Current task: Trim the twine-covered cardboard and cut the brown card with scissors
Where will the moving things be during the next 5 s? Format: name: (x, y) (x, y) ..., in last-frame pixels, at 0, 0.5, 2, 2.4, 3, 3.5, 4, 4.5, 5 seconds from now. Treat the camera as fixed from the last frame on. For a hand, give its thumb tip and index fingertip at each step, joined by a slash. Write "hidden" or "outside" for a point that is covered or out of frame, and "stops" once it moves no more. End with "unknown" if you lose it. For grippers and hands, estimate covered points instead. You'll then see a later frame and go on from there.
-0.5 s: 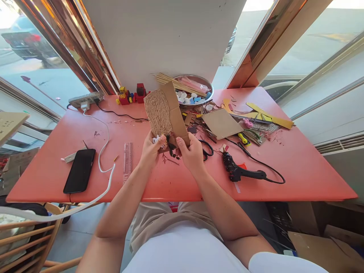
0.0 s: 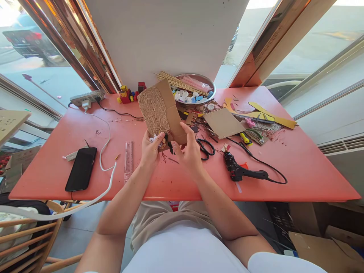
twine-covered cardboard with flowers: (161, 114) (158, 114) (152, 113) (147, 113) (136, 110) (139, 104) (143, 105) (144, 104) (140, 105)
black scissors: (205, 148) (205, 148) (192, 141) (198, 146) (171, 156) (175, 154) (184, 151) (179, 150) (182, 160)
left hand: (166, 131)/(155, 126) (166, 132)/(159, 134) (159, 130)/(152, 131) (154, 121)/(152, 128) (145, 117)/(147, 128) (150, 119)/(149, 131) (164, 134)/(151, 130) (167, 131)/(156, 133) (157, 130)/(146, 133)
right hand: (172, 140)/(176, 124) (180, 136)/(179, 126) (193, 151)/(183, 151) (175, 144)/(187, 148) (150, 154)/(163, 153) (151, 156)/(168, 156) (159, 150)/(176, 152) (154, 154)/(171, 153) (165, 162)/(173, 163)

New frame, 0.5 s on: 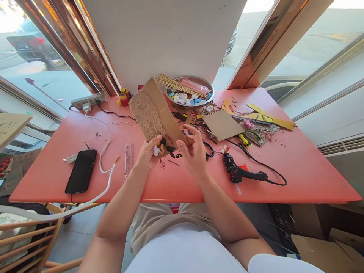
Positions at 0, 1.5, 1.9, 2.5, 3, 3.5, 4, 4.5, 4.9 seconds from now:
twine-covered cardboard with flowers: (158, 116) (151, 116) (146, 116) (136, 113) (139, 107) (143, 108) (143, 107) (140, 108) (143, 108)
black scissors: (209, 150) (193, 143) (199, 147) (172, 158) (176, 156) (185, 154) (180, 153) (183, 162) (178, 160)
left hand: (165, 135)/(158, 136) (159, 132)/(151, 133) (154, 123)/(151, 130) (144, 120)/(147, 131) (149, 122)/(149, 133) (163, 136)/(151, 133) (166, 134)/(155, 135) (156, 132)/(145, 135) (158, 134)/(148, 134)
right hand: (179, 138)/(178, 128) (191, 153)/(182, 153) (173, 146)/(186, 150) (149, 156)/(162, 155) (150, 158)/(167, 158) (158, 153)/(175, 154) (153, 156)/(170, 155) (164, 164)/(172, 165) (159, 156)/(175, 167)

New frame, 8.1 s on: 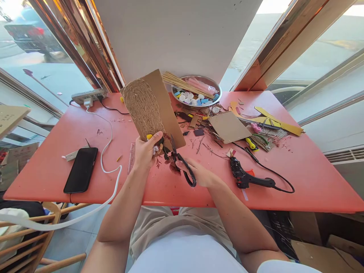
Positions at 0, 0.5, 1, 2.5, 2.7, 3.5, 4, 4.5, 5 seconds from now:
twine-covered cardboard with flowers: (152, 110) (155, 110) (153, 108) (165, 115) (166, 114) (162, 116) (168, 119) stops
black scissors: (180, 162) (181, 162) (180, 162) (184, 159) (187, 157) (182, 160) (187, 161) stops
left hand: (168, 131)/(153, 135) (171, 135)/(160, 140) (171, 135)/(158, 142) (181, 140)/(165, 145) (184, 141)/(165, 149) (178, 138)/(162, 138) (183, 143)/(170, 141) (186, 143)/(173, 146) (186, 145)/(168, 145)
right hand: (174, 160)/(169, 169) (170, 155)/(177, 168) (168, 154)/(178, 167) (172, 153)/(181, 161) (178, 155)/(181, 156) (169, 157)/(181, 167) (174, 153)/(185, 169) unknown

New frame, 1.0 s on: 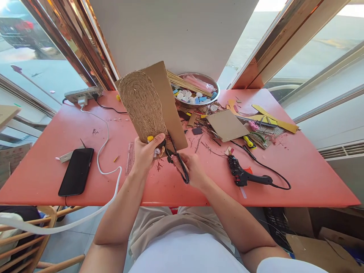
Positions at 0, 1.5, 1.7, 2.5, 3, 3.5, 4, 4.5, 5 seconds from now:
twine-covered cardboard with flowers: (151, 107) (163, 113) (164, 113) (160, 115) (166, 118) (168, 119) (167, 118) (164, 118) (158, 121)
black scissors: (179, 162) (183, 158) (186, 157) (181, 159) (186, 160) (187, 160) (187, 160) (182, 159) (215, 144)
left hand: (170, 134)/(156, 141) (180, 140)/(163, 145) (183, 141)/(164, 148) (177, 137)/(160, 137) (182, 142)/(168, 141) (185, 142)/(171, 145) (185, 144)/(167, 144) (176, 138)/(162, 138) (167, 140)/(153, 138)
right hand: (167, 154)/(177, 166) (171, 152)/(180, 160) (178, 155)/(180, 156) (168, 157)/(180, 166) (173, 153)/(184, 168) unknown

